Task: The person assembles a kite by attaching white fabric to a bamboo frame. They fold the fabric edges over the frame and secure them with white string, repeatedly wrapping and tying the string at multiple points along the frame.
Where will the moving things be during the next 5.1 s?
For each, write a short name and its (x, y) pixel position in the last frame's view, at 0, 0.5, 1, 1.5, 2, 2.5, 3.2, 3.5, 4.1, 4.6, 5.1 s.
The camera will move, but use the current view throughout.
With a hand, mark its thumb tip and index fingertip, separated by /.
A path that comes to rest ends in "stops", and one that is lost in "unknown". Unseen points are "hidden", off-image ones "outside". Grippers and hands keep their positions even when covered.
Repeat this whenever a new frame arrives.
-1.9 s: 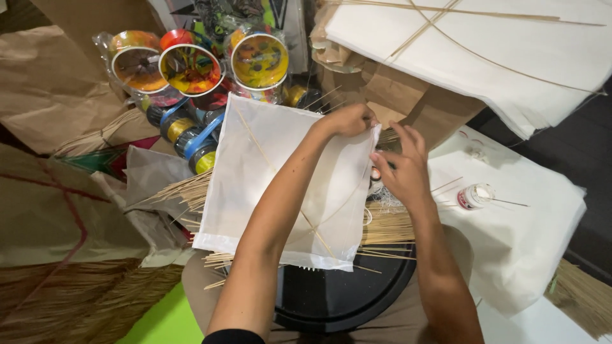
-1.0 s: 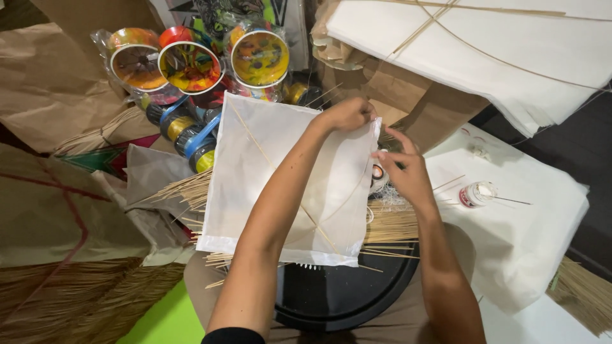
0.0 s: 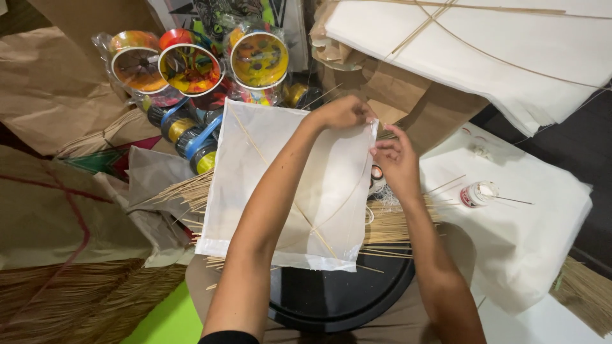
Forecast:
white fabric kite with bamboo frame: (286, 187) (285, 191) (285, 190) (285, 190) (285, 190) (285, 190) (282, 180) (277, 170) (308, 173) (365, 263) (343, 265)
left hand: (370, 121)/(372, 124) (371, 123)/(372, 127) (371, 124)/(372, 126) (370, 125)/(371, 125) (371, 123)/(373, 122) (369, 122)/(370, 123) (359, 106)/(359, 106) (339, 83)/(337, 86) unknown
right hand: (371, 153)/(388, 126) (367, 146)/(372, 125) (373, 146)/(377, 126) (377, 154)/(378, 139) (381, 150)/(372, 147) (369, 160)/(372, 142) (352, 174)/(370, 139) (348, 173)/(356, 138) (369, 100)/(347, 59) (352, 173)/(332, 146) (338, 193)/(324, 165)

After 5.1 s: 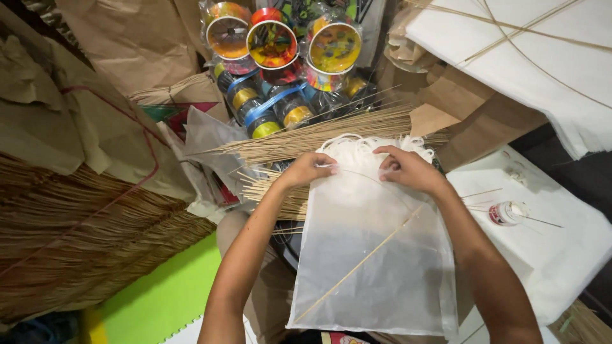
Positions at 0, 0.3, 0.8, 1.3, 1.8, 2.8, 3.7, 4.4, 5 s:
left hand: (335, 174)/(337, 166) (337, 174)/(340, 167) (333, 174)/(339, 165) (332, 174)/(339, 161) (331, 175)/(336, 158) (328, 159)/(332, 150) (327, 192)/(349, 165) (330, 194)/(354, 177) (346, 197)/(352, 178)
right hand: (383, 182)/(374, 153) (351, 191)/(349, 174) (352, 191)/(354, 176) (334, 189)/(340, 171) (348, 191)/(350, 173) (348, 192)/(345, 167) (348, 191)/(353, 158) (348, 191)/(354, 158) (363, 175)/(356, 152)

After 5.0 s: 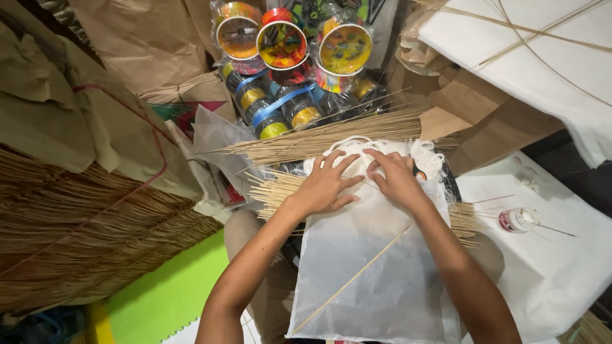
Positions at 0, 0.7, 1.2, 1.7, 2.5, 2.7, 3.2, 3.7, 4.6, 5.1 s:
left hand: (354, 199)/(360, 179) (355, 205)/(367, 177) (350, 207)/(365, 179) (350, 195)/(358, 170) (419, 181)/(406, 186) (475, 216)/(465, 211) (490, 237)/(500, 223) (383, 177)/(386, 168) (413, 190)/(430, 171) (415, 187)/(418, 187)
right hand: (372, 177)/(365, 153) (378, 177)/(367, 151) (378, 182)/(367, 154) (383, 181)/(372, 153) (527, 219)/(534, 213) (519, 228)/(530, 217) (516, 228)/(527, 219) (481, 207)/(483, 191) (445, 194)/(449, 166) (428, 211)/(432, 191)

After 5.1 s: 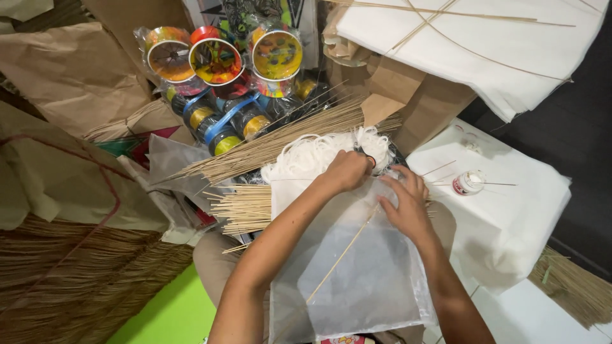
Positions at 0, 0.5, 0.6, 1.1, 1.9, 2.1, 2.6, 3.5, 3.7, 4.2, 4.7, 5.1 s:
left hand: (364, 177)/(368, 176) (365, 174)/(367, 172) (365, 174)/(368, 172) (365, 173)/(367, 172) (367, 172)/(367, 170) (366, 172)/(368, 170) (343, 180)/(346, 172) (325, 183)/(329, 179) (324, 182)/(328, 178) (323, 181)/(328, 180) (327, 180)/(330, 178) (328, 178)/(331, 177)
right hand: (378, 197)/(378, 178) (370, 197)/(375, 179) (369, 198)/(375, 179) (373, 196)/(381, 177) (371, 194)/(382, 179) (380, 181)/(387, 153) (388, 180)/(389, 153) (461, 190)/(470, 181) (459, 190)/(470, 181) (457, 191)/(468, 182) (456, 189)/(466, 190) (340, 204)/(340, 184)

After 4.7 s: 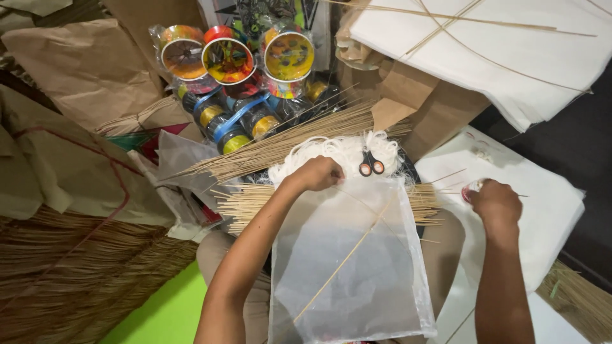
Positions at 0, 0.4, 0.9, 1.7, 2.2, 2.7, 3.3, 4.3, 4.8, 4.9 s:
left hand: (337, 182)/(339, 180) (337, 180)/(341, 179) (339, 180)/(341, 179) (337, 180)/(340, 177) (329, 176)/(335, 171) (330, 177)/(338, 173) (331, 177)/(347, 174) (324, 174)/(341, 166) (322, 176)/(345, 169) (322, 176)/(348, 169)
right hand: (467, 195)/(477, 197) (349, 206)/(350, 186) (343, 203)/(348, 183) (358, 196)/(366, 180) (465, 195)/(475, 187) (470, 194)/(477, 195) (357, 199)/(360, 182) (467, 196)/(479, 192) (464, 196)/(470, 199) (469, 194)/(478, 195)

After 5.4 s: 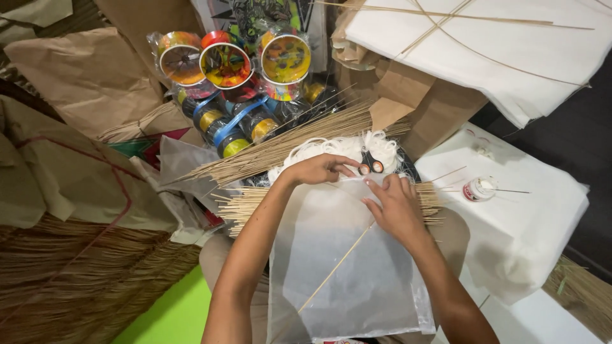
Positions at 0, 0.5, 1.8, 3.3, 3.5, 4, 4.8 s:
left hand: (334, 179)/(362, 166) (332, 178)/(360, 164) (326, 178)/(349, 166) (304, 184)/(312, 180) (302, 184)/(308, 184) (297, 185)/(304, 186) (292, 188)/(300, 182)
right hand: (367, 202)/(369, 184) (363, 201)/(370, 185) (382, 182)/(388, 155) (384, 177)/(375, 165) (384, 177)/(376, 166) (386, 183)/(381, 172) (375, 183)/(373, 172)

